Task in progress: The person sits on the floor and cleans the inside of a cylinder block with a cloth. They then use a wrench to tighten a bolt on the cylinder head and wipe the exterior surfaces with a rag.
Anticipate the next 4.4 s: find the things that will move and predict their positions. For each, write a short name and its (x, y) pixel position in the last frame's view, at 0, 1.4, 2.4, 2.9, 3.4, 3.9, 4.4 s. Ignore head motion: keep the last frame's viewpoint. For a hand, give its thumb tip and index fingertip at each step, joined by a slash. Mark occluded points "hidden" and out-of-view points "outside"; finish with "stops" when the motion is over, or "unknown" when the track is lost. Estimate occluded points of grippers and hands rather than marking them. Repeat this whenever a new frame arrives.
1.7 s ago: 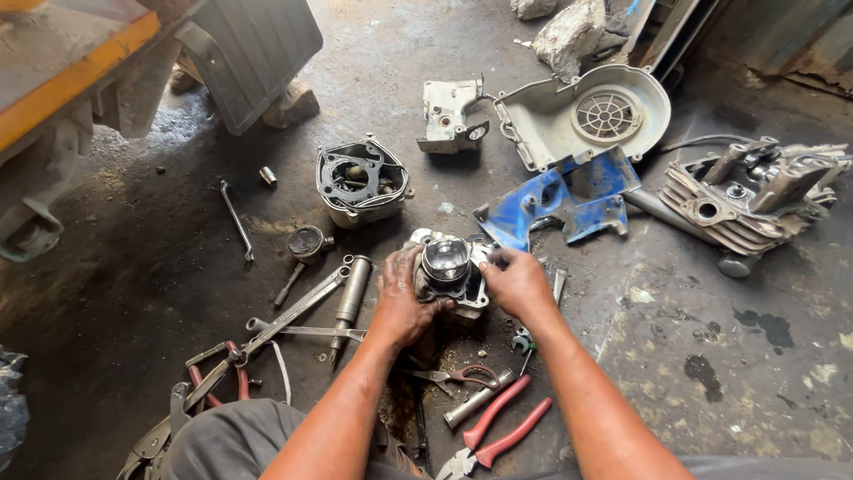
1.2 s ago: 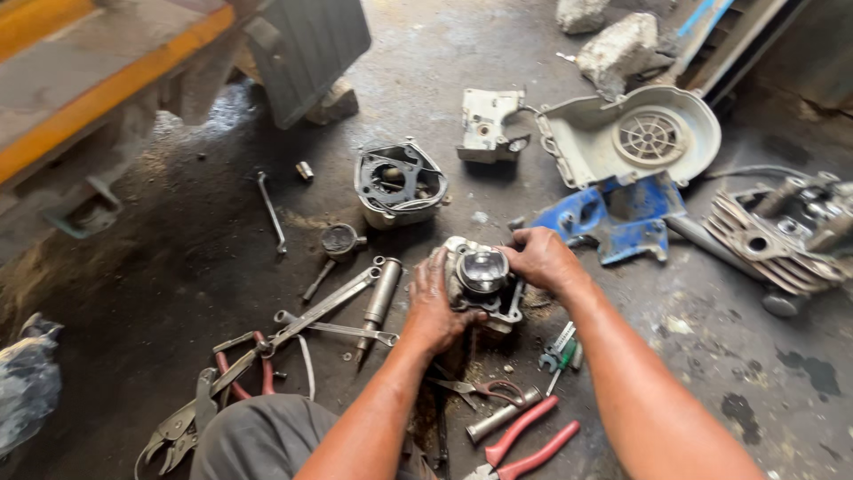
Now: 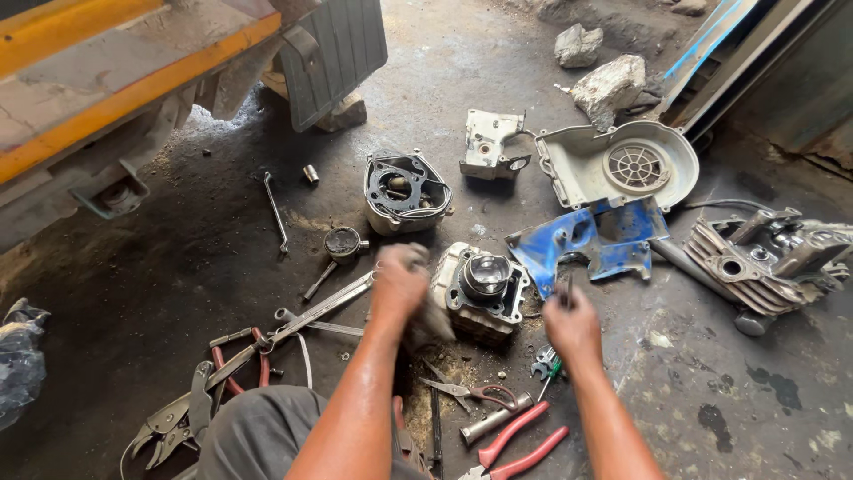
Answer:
finned metal cylinder block: (481, 289) (490, 293) (491, 306) (503, 297) (492, 291) (496, 295) (513, 293)
dirty grey rag: (429, 313) (435, 318) (416, 275) (488, 330) (467, 307) (507, 351) (496, 256)
flat metal scraper blade: (565, 289) hidden hidden hidden (570, 300) (534, 319) (537, 320)
thin cylinder gasket: hidden (496, 287) (623, 262) (647, 263) stops
left hand: (430, 271)/(413, 251) (464, 264)/(453, 253) (392, 241)/(402, 224) (484, 347)/(472, 281) (429, 280)/(413, 256) (497, 354)/(495, 330) (489, 313)/(495, 239)
right hand: (551, 302)/(551, 294) (496, 299)/(496, 316) (575, 276)/(576, 272) (513, 337)/(557, 301) (555, 308)/(572, 296) (508, 339)/(542, 302) (504, 341)/(545, 307)

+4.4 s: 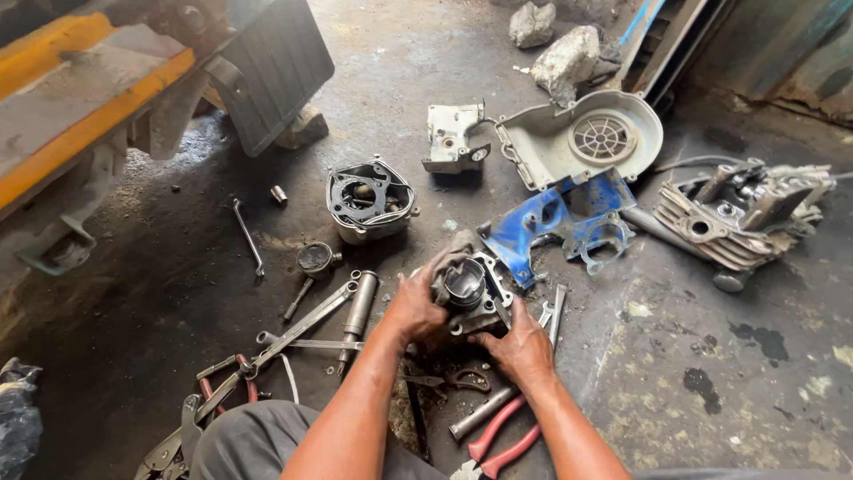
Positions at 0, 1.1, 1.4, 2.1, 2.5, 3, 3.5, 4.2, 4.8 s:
finned metal cylinder block: (468, 293) (483, 313) (463, 297) (456, 302) (458, 307) (443, 310) (443, 310) (462, 300) (459, 304)
dirty grey rag: (450, 257) (564, 330) (485, 340) (479, 326) (526, 341) (476, 322) (382, 285) (435, 305) (440, 321)
flat metal scraper blade: (504, 315) hidden hidden (447, 369) (478, 338) (521, 296) (523, 332) (505, 328) (497, 330)
left hand: (450, 316)/(448, 240) (452, 287)/(475, 274) (424, 305)/(437, 276) (412, 315)/(431, 276) (420, 303)/(426, 276) (465, 319)/(481, 301) (411, 302)/(385, 264) (461, 360)/(423, 260) (462, 372)/(426, 275)
right hand: (473, 341)/(512, 300) (561, 277)/(560, 264) (460, 360)/(460, 340) (477, 372)/(437, 330) (536, 332)/(535, 308) (530, 321)/(511, 275) (522, 348)/(521, 316) (503, 338)/(504, 317) (495, 336)/(499, 321)

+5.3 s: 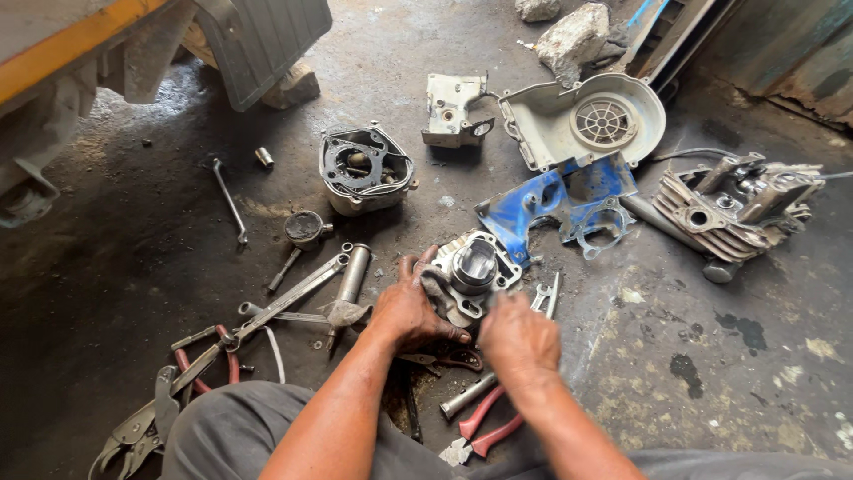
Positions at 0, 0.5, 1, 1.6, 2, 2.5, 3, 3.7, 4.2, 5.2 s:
flat metal scraper blade: (500, 305) (500, 309) (498, 314) (494, 310) (494, 313) (494, 317) (494, 315) (501, 313) (496, 317) (542, 276)
right hand: (495, 310)/(503, 300) (505, 317)/(496, 297) (487, 319)/(488, 308) (486, 314)/(484, 299) (487, 321)/(489, 309) (483, 317)/(487, 306) (486, 316)/(492, 306) (483, 314)/(487, 307) (485, 315)/(490, 308) (539, 279)/(541, 268)

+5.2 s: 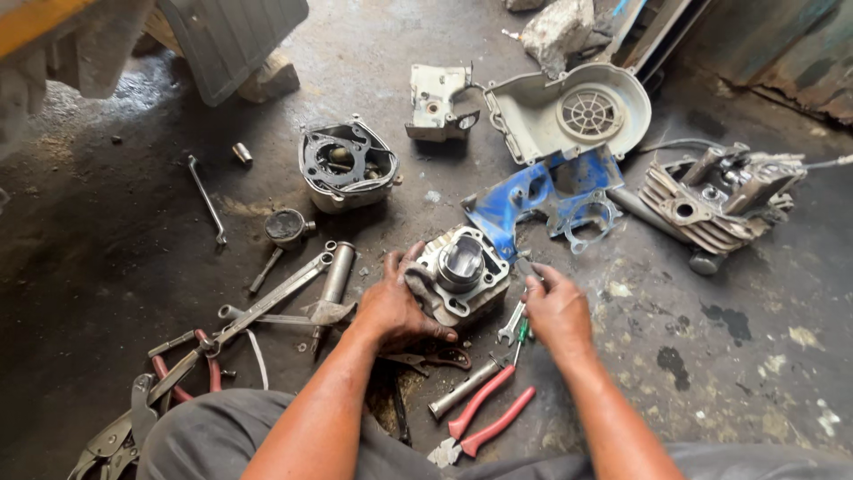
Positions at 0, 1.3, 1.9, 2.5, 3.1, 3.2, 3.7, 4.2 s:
dirty grey rag: (425, 293) (552, 293) (513, 346) (476, 268) (534, 335) (533, 361) (531, 336) (504, 342)
left hand: (449, 342)/(420, 240) (498, 292)/(427, 230) (457, 315)/(474, 252) (465, 293)/(429, 245) (478, 288)/(444, 231) (489, 294)/(439, 236) (448, 293)/(434, 236) (448, 295)/(432, 237)
right hand: (530, 276)/(532, 264) (555, 263)/(562, 249) (516, 335)/(508, 341) (497, 321)/(487, 269) (530, 304)/(524, 274) (507, 313)/(497, 269) (533, 281)/(518, 278) (475, 275)/(485, 279)

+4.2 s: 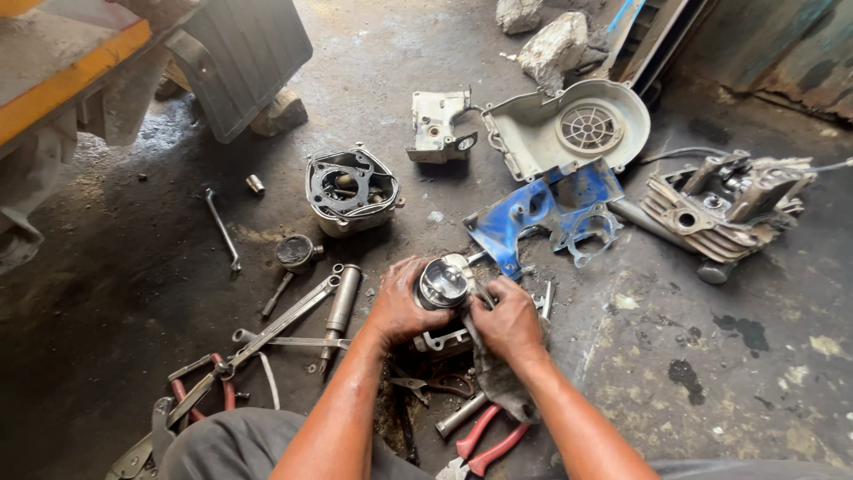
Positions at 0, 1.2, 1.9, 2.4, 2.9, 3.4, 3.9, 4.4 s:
dirty grey rag: (500, 367) (524, 333) (507, 357) (509, 368) (509, 368) (509, 368) (513, 361) (447, 256)
flat metal scraper blade: hidden (471, 306) (524, 286) (506, 323) hidden hidden hidden hidden
left hand: (446, 319)/(430, 262) (444, 318)/(430, 261) (444, 318)/(429, 259) (447, 318)/(432, 258) (462, 302)/(425, 259) (412, 272)/(436, 267) (435, 264)/(413, 247) (415, 248)/(420, 245)
right hand: (473, 299)/(483, 302) (463, 313)/(475, 304) (517, 294)/(513, 277) (500, 336)/(502, 327) (511, 303)/(514, 310) (488, 298)/(488, 270) (515, 338)/(550, 300) (429, 304)/(452, 252)

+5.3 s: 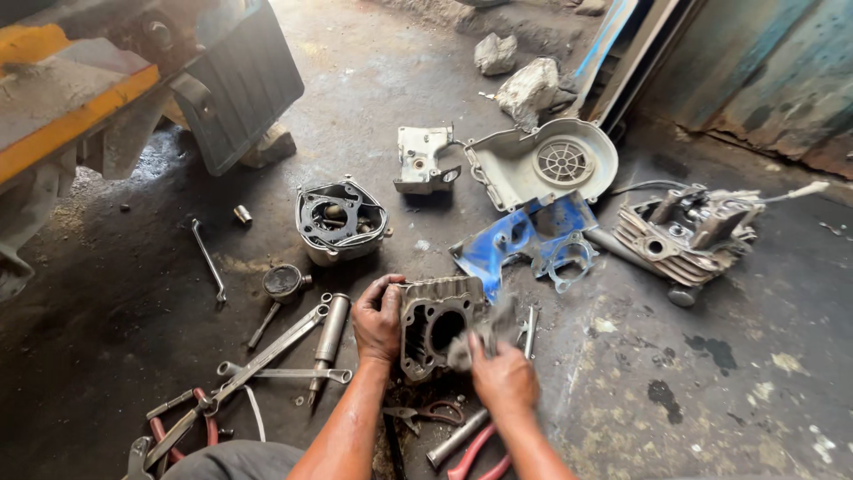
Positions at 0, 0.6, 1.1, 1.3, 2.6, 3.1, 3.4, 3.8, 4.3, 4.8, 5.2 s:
finned metal cylinder block: (439, 324) (435, 327) (442, 319) (433, 321) (430, 327) (425, 334) (432, 333) (429, 333) (421, 333) (433, 328) (422, 336)
dirty grey rag: (485, 333) (452, 341) (434, 372) (453, 331) (473, 316) (481, 290) (475, 402) (482, 405) stops
flat metal scraper blade: hidden hidden hidden hidden hidden hidden hidden (467, 309) (443, 318) (512, 306) (438, 314)
left hand: (395, 286)/(400, 280) (394, 283)/(402, 275) (395, 280)/(400, 271) (391, 278)/(397, 269) (412, 285)/(405, 281) (411, 286)/(403, 281) (410, 289)/(407, 284) (391, 292)/(382, 293) (392, 291)/(380, 294) (383, 291)/(388, 293) (391, 284)/(395, 286)
right hand: (463, 351)/(478, 356) (466, 402)/(448, 376) (426, 420)/(413, 380) (460, 354)/(453, 333) (469, 371)/(449, 347) (443, 315)/(454, 287) (477, 438)/(480, 412) (453, 314)/(448, 295) (446, 325)/(452, 306) (508, 310)/(517, 313) (425, 317)/(425, 299)

